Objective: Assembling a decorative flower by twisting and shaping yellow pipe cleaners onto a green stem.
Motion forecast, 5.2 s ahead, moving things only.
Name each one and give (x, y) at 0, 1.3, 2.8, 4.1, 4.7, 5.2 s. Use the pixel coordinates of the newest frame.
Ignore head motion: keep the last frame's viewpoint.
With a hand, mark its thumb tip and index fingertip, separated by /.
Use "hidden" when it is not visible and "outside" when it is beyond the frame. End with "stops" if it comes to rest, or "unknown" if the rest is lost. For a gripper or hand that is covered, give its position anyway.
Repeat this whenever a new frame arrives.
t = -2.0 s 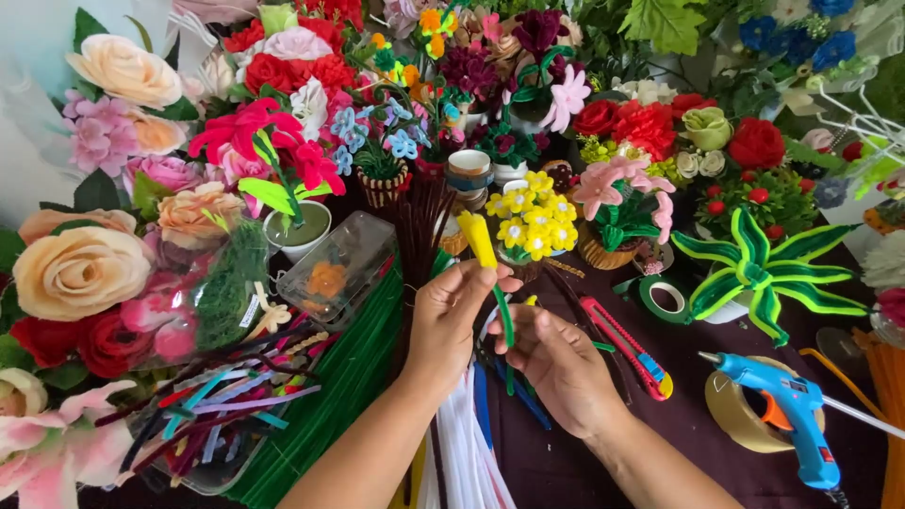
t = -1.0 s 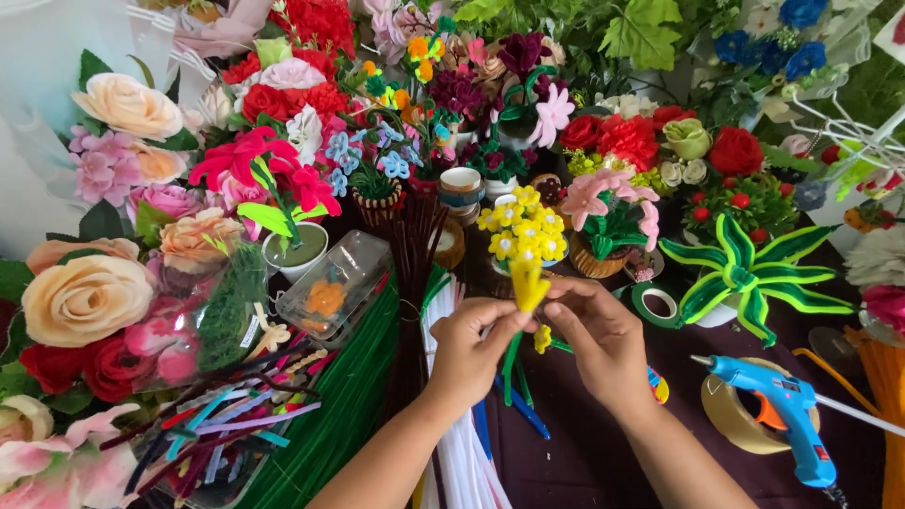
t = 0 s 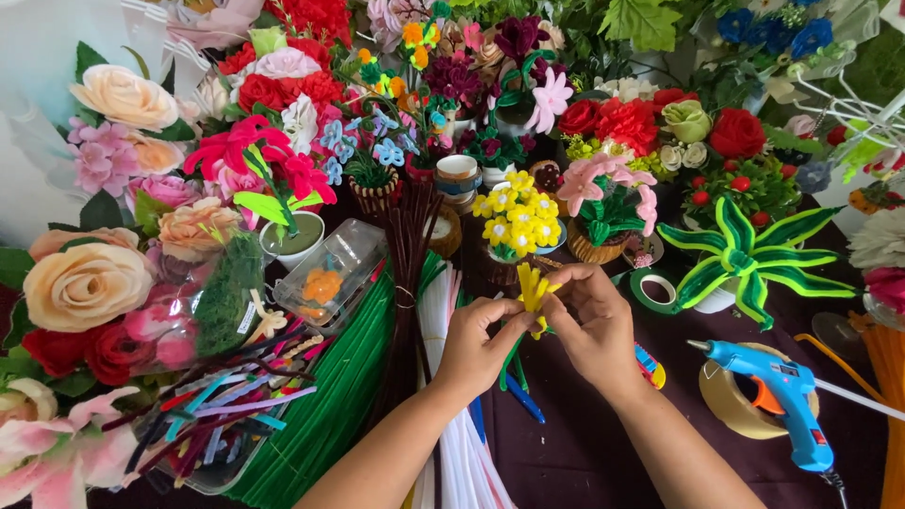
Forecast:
yellow pipe cleaner flower with green stem: (533, 301) (516, 298) (513, 299) (520, 304) (511, 297) (510, 284)
left hand: (535, 314)/(535, 309) (519, 307)/(525, 297) (509, 307)/(522, 293) (518, 302)/(524, 302) (508, 292)/(512, 292) (516, 292)/(497, 265)
right hand: (548, 299)/(552, 279) (521, 318)/(527, 311) (510, 311)/(515, 297) (536, 299)/(534, 297) (541, 294)/(543, 288) (545, 286)/(546, 283)

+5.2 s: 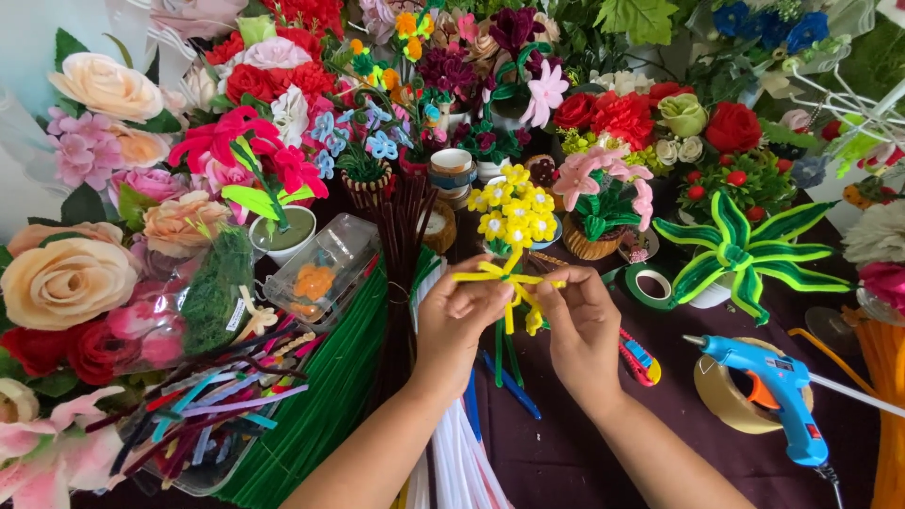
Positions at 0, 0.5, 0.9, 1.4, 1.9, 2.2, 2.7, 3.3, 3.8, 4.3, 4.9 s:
yellow pipe cleaner flower with green stem: (508, 279) (509, 297) (508, 290) (489, 281) (491, 287) (474, 272) (493, 279) (524, 304) (498, 282) (515, 292) (511, 290)
left hand: (513, 286)/(494, 259) (518, 301)/(518, 284) (510, 295)/(511, 293) (491, 283)/(490, 271) (487, 283)/(502, 292) (473, 273)/(474, 267) (492, 283)/(491, 276) (527, 308)/(524, 303) (496, 279)/(499, 274) (516, 291)/(512, 282) (511, 291)/(510, 279)
right hand: (543, 281)/(543, 277) (525, 294)/(527, 281) (546, 276)/(543, 254) (496, 303)/(495, 307) (480, 334)/(478, 346) (511, 304)/(509, 306) (507, 303)/(508, 300) (531, 286)/(529, 292) (519, 297)/(527, 298) (514, 292)/(516, 292) (515, 290)/(517, 293)

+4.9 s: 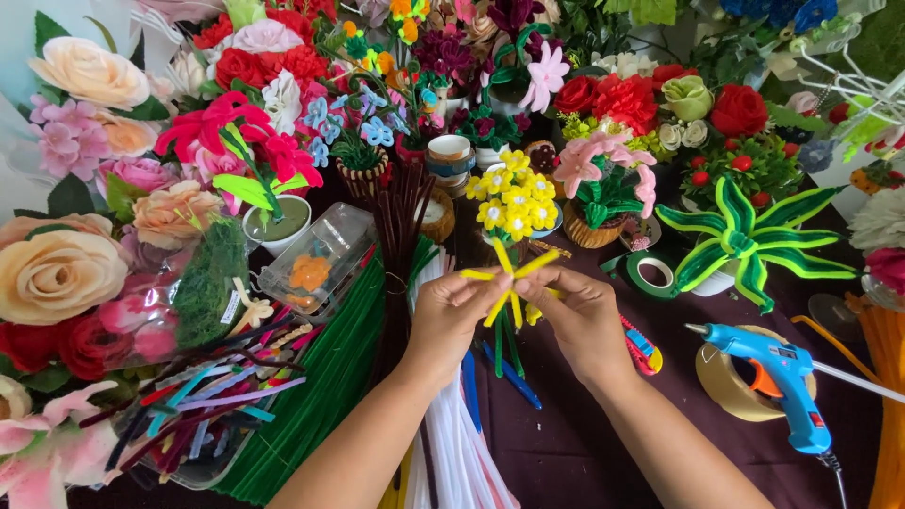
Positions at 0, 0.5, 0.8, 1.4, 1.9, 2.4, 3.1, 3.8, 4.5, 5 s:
yellow pipe cleaner flower with green stem: (511, 281) (498, 278) (494, 280) (518, 312) (521, 312) (522, 302) (522, 303) (526, 296) (513, 286) (524, 295)
left hand: (511, 282)/(510, 270) (503, 276)/(505, 269) (502, 277)/(500, 286) (525, 314)/(523, 322) (531, 317)/(528, 321) (520, 294)/(534, 305) (521, 302)/(529, 309) (522, 297)/(527, 284) (516, 286)/(516, 291) (520, 298)/(518, 297)
right hand: (515, 282)/(516, 284) (516, 284)/(514, 278) (553, 270)/(534, 250) (553, 311)/(538, 312) (548, 322)/(543, 328) (536, 307)/(534, 310) (533, 309)/(534, 307) (531, 302)/(532, 297) (529, 293)/(526, 284) (532, 293)/(531, 307)

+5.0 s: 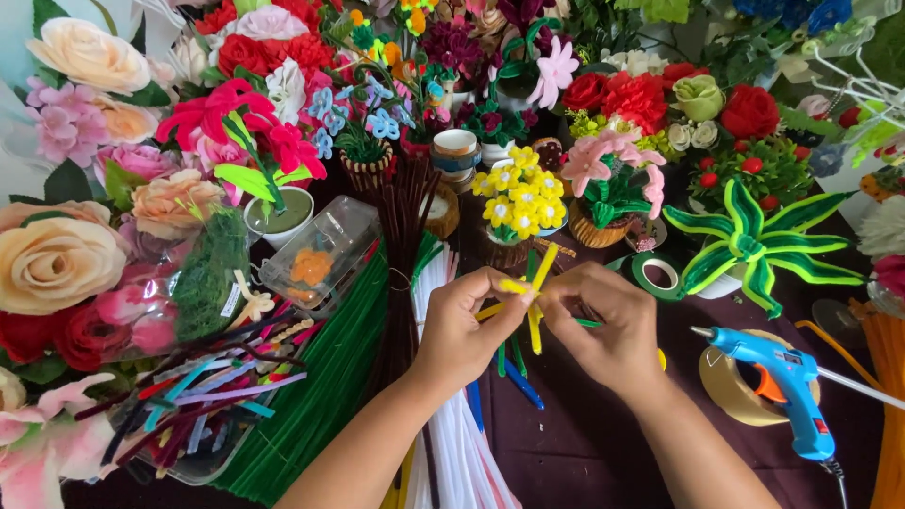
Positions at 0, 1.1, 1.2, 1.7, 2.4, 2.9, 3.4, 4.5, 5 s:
yellow pipe cleaner flower with green stem: (532, 294) (528, 299) (530, 297) (525, 287) (504, 272) (514, 286) (523, 289) (531, 295) (524, 286)
left hand: (529, 297)/(526, 296) (531, 302)/(530, 303) (534, 298)/(532, 301) (520, 283)/(522, 282) (508, 275)/(509, 270) (517, 283)/(522, 282) (522, 291)/(535, 286) (538, 301)/(540, 293) (522, 293)/(523, 289)
right hand: (540, 292)/(539, 306) (545, 298)/(544, 310) (545, 296)/(543, 303) (535, 284)/(535, 294) (547, 284)/(534, 276) (529, 317)/(510, 314) (532, 323)/(526, 313) (540, 289)/(538, 271) (544, 274)/(539, 280)

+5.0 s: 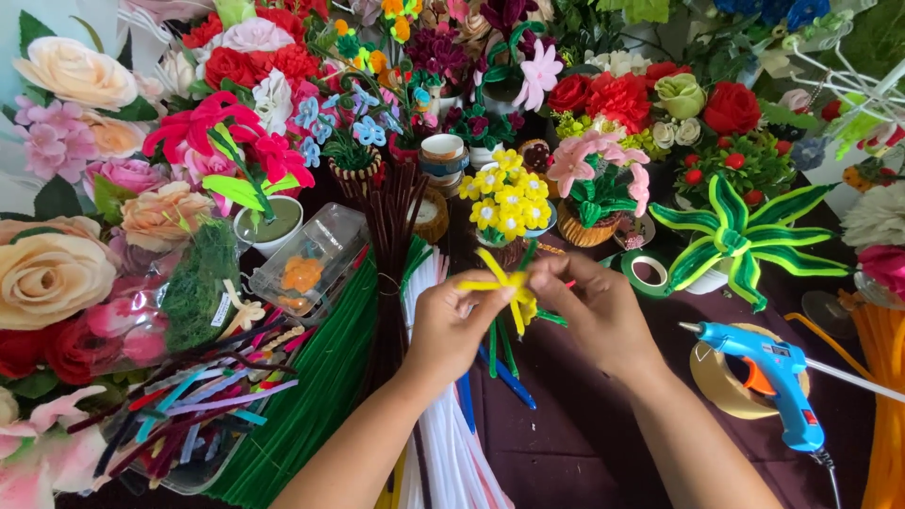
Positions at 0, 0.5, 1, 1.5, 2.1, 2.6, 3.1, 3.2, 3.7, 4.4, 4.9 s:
right hand: (529, 274)/(525, 281) (511, 290)/(529, 299) (522, 289)/(519, 298) (530, 292)/(528, 305) (531, 300)/(525, 309) (525, 292)/(534, 303) (518, 277)/(517, 299) (523, 282)/(521, 288) (524, 277)/(525, 290) (518, 279)/(521, 289) (529, 277)/(525, 290)

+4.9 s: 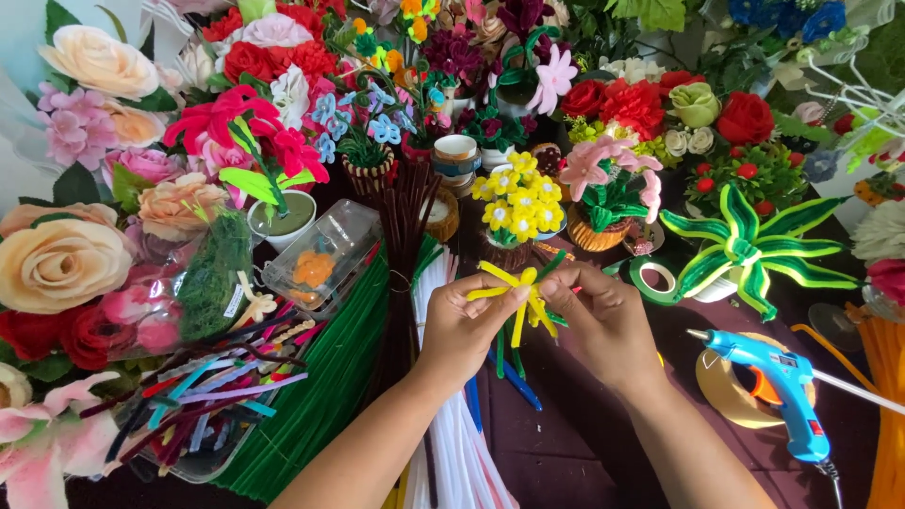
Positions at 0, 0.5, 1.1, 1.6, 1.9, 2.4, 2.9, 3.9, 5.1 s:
right hand: (544, 279)/(539, 292) (535, 282)/(536, 287) (537, 286)/(544, 293) (529, 288)/(536, 298) (524, 291)/(561, 321) (559, 302)/(534, 298) (539, 322)/(539, 316) (522, 297)/(526, 281) (535, 287)/(531, 288)

